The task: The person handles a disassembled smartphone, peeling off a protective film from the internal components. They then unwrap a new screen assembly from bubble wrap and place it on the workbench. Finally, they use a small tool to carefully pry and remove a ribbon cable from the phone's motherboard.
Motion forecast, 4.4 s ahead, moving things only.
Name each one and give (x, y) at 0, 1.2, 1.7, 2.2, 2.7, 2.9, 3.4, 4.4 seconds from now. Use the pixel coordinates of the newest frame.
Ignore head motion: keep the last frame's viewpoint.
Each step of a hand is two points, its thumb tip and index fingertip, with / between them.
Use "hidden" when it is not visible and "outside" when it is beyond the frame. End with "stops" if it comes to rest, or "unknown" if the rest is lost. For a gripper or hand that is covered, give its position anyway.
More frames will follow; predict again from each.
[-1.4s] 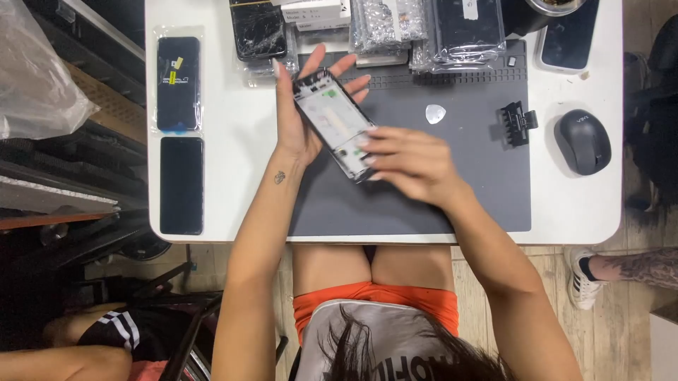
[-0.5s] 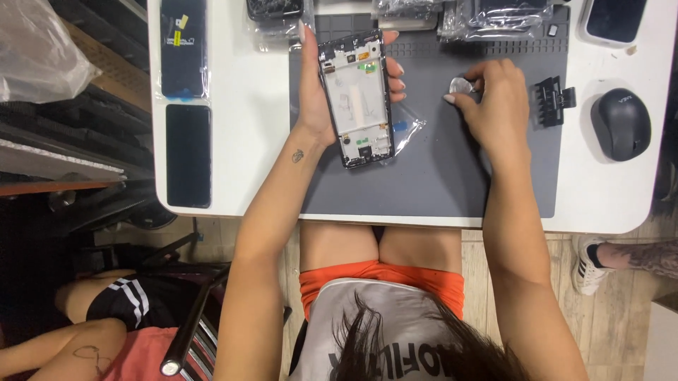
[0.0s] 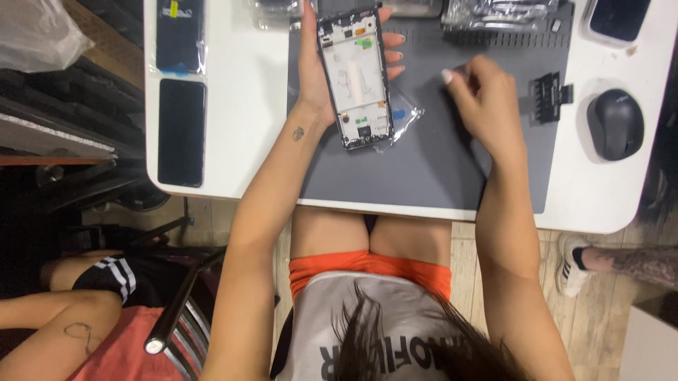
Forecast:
phone screen assembly with black frame: (355, 79) (378, 81) (386, 83) (388, 77) (381, 71) (377, 68) (385, 76) (405, 98)
small silvery pry pick: hidden (420, 90) (421, 94) (427, 86) (418, 83) (417, 84) (423, 81) (477, 86)
left hand: (302, 7)/(392, 12) (379, 38)/(380, 62) (390, 45)/(391, 75) (387, 61)/(415, 47) (352, 30)/(415, 52) (346, 25)/(411, 49) (367, 51)/(411, 60) (391, 82)/(430, 86)
right hand: (446, 72)/(472, 91) (411, 100)/(402, 123) (415, 100)/(416, 126) (420, 88)/(429, 115) (413, 88)/(420, 116) (411, 89)/(418, 118) (416, 84)/(417, 113) (464, 87)/(462, 101)

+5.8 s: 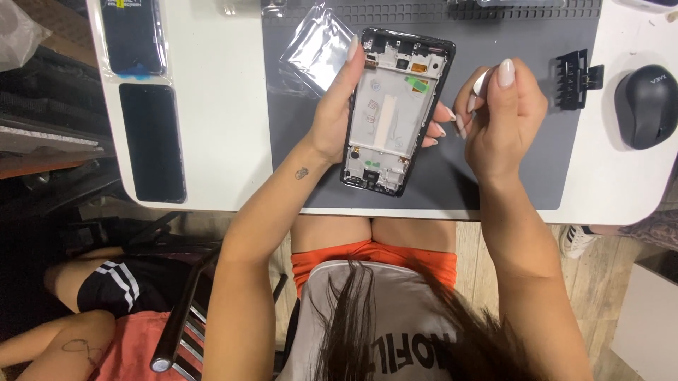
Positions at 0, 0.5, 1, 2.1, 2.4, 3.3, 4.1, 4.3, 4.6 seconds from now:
phone screen assembly with black frame: (395, 112) (378, 96) (352, 80) (359, 75) (361, 77) (385, 111) (405, 149) (412, 148) (419, 139)
small silvery pry pick: (483, 83) (447, 102) (413, 105) (400, 96) (396, 94) hidden hidden hidden hidden
left hand: (354, 45)/(441, 86) (328, 30)/(423, 71) (280, 22)/(386, 40) (336, 79)/(356, 7) (340, 92)/(358, 20) (396, 168)/(404, 34) (421, 191)/(437, 113) (426, 193)/(442, 118) (428, 179)/(451, 112)
right hand: (502, 67)/(484, 106) (462, 88)/(455, 121) (404, 108)/(412, 140) (415, 87)/(426, 112) (407, 95)/(413, 117) (409, 90)/(390, 96) (430, 68)/(417, 91) (434, 66)/(419, 89) (455, 52)/(437, 82)

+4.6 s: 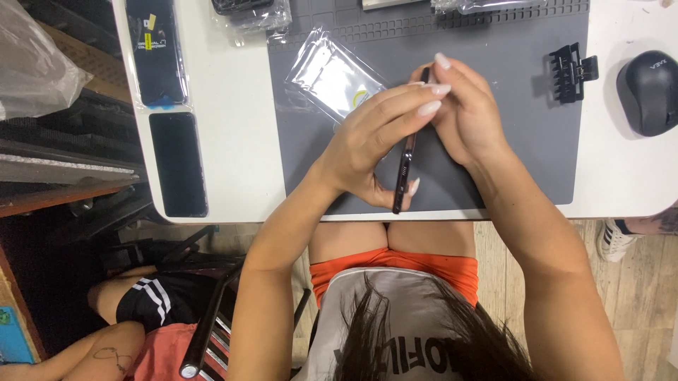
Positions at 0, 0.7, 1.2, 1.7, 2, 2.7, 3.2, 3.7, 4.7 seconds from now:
phone screen assembly with black frame: (411, 140) (469, 105) (417, 74) (411, 83) (405, 74) (423, 91) (402, 122) (406, 127) (411, 134)
left hand: (421, 176)/(431, 110) (429, 120)/(436, 99) (384, 92)/(380, 71) (379, 86)/(375, 76) (374, 83)/(368, 71) (397, 103)/(388, 101) (393, 90)/(390, 108) (394, 96)/(371, 42) (378, 70)/(373, 59)
right hand: (439, 58)/(426, 86) (579, 74)/(533, 98) (553, 96)/(512, 109) (547, 70)/(513, 100) (517, 40)/(511, 66) (439, 69)/(445, 58) (408, 108)/(406, 81) (413, 114)/(411, 82) (407, 108)/(401, 84)

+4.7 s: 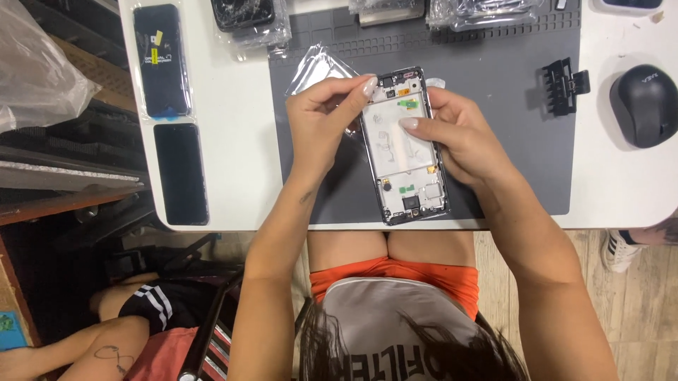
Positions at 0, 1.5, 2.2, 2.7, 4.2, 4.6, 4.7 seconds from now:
phone screen assembly with black frame: (405, 146) (416, 114) (474, 82) (425, 73) (371, 130) (375, 126) (376, 125)
left hand: (373, 86)/(368, 75) (408, 134)/(405, 80) (408, 144)/(408, 98) (353, 86)/(351, 80) (379, 102)/(372, 77) (374, 106)/(374, 88) (374, 106)/(377, 87)
right hand: (401, 121)/(395, 99) (431, 93)/(427, 73) (495, 70)/(513, 36) (465, 72)/(485, 50) (388, 149)/(425, 142) (393, 146)/(425, 140) (394, 144)/(423, 140)

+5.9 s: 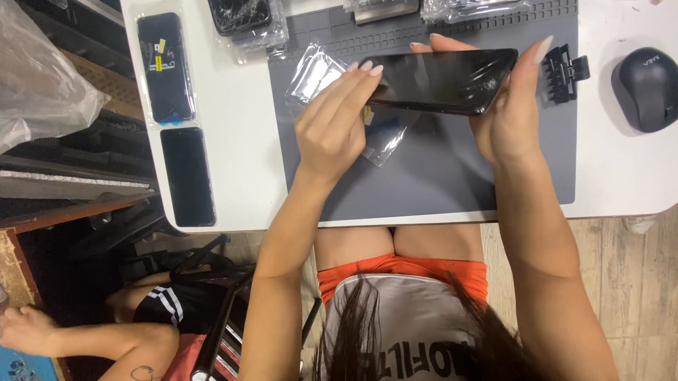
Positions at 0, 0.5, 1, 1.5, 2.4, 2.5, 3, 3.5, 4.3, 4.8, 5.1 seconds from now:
phone screen assembly with black frame: (434, 81) (423, 78) (469, 34) (477, 41) (462, 76) (456, 76) (463, 75) (393, 102) (334, 113) (381, 72) (217, 152)
clear plastic sleeve with round yellow sticker: (347, 104) (347, 104) (349, 107) (341, 105) (341, 101) (340, 101) (332, 98) (335, 109) (329, 114) (372, 76) (217, 153)
left hand: (337, 91)/(376, 72) (338, 75)/(368, 63) (382, 179)/(381, 59) (387, 140)/(378, 54) (395, 122)/(358, 37) (396, 120)/(362, 39) (393, 117)/(362, 43) (403, 128)/(380, 53) (409, 118)/(369, 58) (380, 115)/(349, 55) (244, 166)/(189, 149)
right hand: (548, 45)/(432, 42) (459, 96)/(443, 23) (519, 52)/outside (530, 42)/(535, 17) (498, 57)/(511, 25) (491, 56)/(512, 23) (511, 47)/(534, 14) (430, 95)/(458, 33) (388, 113)/(396, 79) (432, 56)/(436, 28) (448, 54)/(429, 48)

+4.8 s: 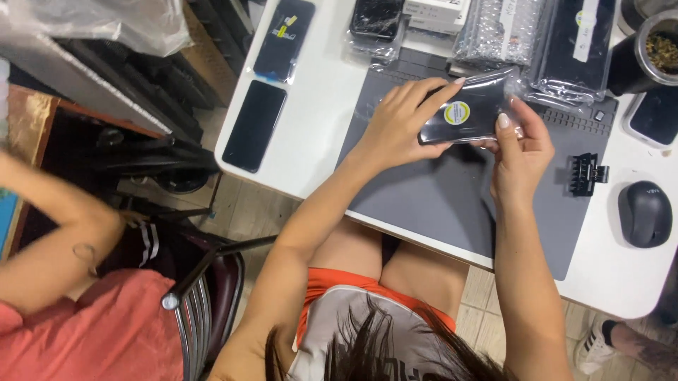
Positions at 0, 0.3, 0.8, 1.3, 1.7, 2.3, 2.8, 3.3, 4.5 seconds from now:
phone screen assembly with black frame: (466, 110) (314, 110) (261, 118) (255, 126) stops
clear plastic sleeve with round yellow sticker: (458, 110) (314, 110) (261, 119) (257, 124) stops
bubble-wrapped screen with white label: (500, 26) (500, 26) (500, 26) (500, 26) (508, 19) (490, 64) (475, 111) (463, 120) (470, 118)
left hand: (450, 142)/(459, 83) (324, 133)/(300, 96) (273, 135)/(244, 109) (390, 91)/(384, 66) (501, 80)/(526, 22) (445, 91)/(468, 84) (467, 159)/(475, 150) (475, 162)/(470, 162) (460, 129)/(454, 128)
right hand: (505, 117)/(516, 100) (527, 114)/(510, 108) (513, 114)/(489, 120) (502, 118)/(481, 127) (538, 115)/(511, 126) (528, 111)/(502, 115) (496, 118)/(491, 120) (473, 123)/(469, 127) (500, 125)/(517, 111)

